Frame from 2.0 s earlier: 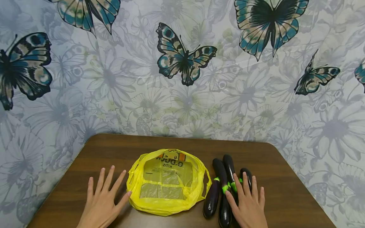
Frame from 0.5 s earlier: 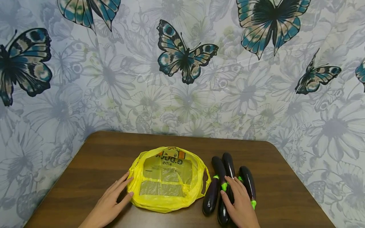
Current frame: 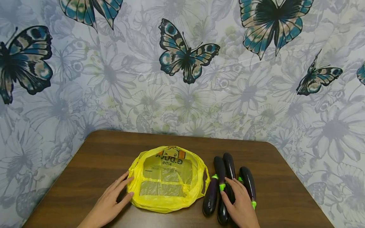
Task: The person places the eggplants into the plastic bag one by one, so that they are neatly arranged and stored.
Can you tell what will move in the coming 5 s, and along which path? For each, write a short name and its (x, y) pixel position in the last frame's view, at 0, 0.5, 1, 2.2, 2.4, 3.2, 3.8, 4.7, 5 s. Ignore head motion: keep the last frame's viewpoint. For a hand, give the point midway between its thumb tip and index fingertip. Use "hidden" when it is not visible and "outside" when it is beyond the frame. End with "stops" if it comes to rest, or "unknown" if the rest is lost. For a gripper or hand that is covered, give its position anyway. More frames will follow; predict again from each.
right hand: (223, 186) (222, 185) (221, 182) (218, 174) (218, 175) (216, 177) (217, 178) (221, 179) (223, 178)

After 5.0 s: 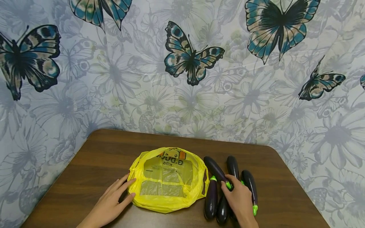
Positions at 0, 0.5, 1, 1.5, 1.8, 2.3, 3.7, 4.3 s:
dark purple eggplant with green stem: (216, 172) (218, 171) (221, 169) (219, 167) (216, 167) (209, 168) (188, 173) (182, 176)
right hand: (224, 181) (226, 180) (228, 178) (228, 179) (225, 179) (219, 181) (200, 185) (191, 186)

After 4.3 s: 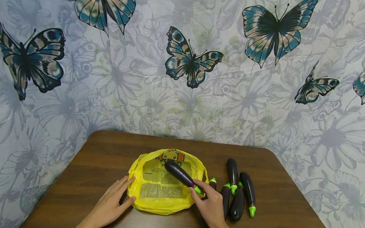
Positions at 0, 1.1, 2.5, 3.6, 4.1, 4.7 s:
dark purple eggplant with green stem: (181, 176) (169, 179) (159, 182) (150, 182) (148, 182) (146, 180)
right hand: (191, 186) (177, 189) (163, 193) (150, 201) (145, 202) (142, 200)

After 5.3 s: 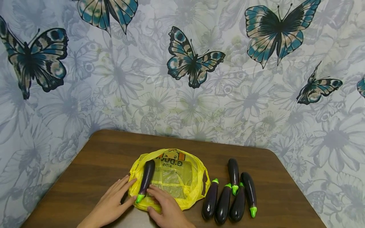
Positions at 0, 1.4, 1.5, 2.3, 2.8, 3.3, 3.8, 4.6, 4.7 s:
right hand: (144, 200) (160, 206) (161, 206) (172, 209) (176, 207) (182, 203) (188, 199) (200, 193) (201, 192)

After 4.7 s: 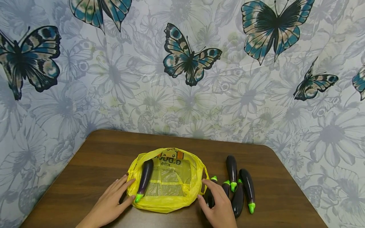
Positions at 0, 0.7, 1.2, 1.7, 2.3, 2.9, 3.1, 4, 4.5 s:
right hand: (200, 190) (203, 189) (201, 191) (201, 193) (199, 195) (199, 197) (198, 198) (198, 199) (199, 196)

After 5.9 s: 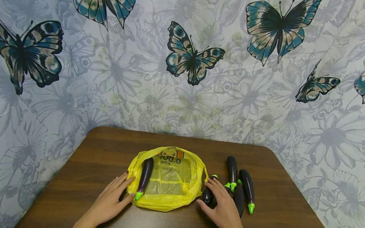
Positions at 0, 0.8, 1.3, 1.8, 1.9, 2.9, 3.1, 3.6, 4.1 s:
dark purple eggplant with green stem: (209, 191) (210, 189) (210, 187) (207, 187) (206, 185) (209, 181) (209, 181) (211, 178) (209, 177)
right hand: (201, 192) (202, 192) (202, 191) (200, 192) (201, 191) (209, 187) stops

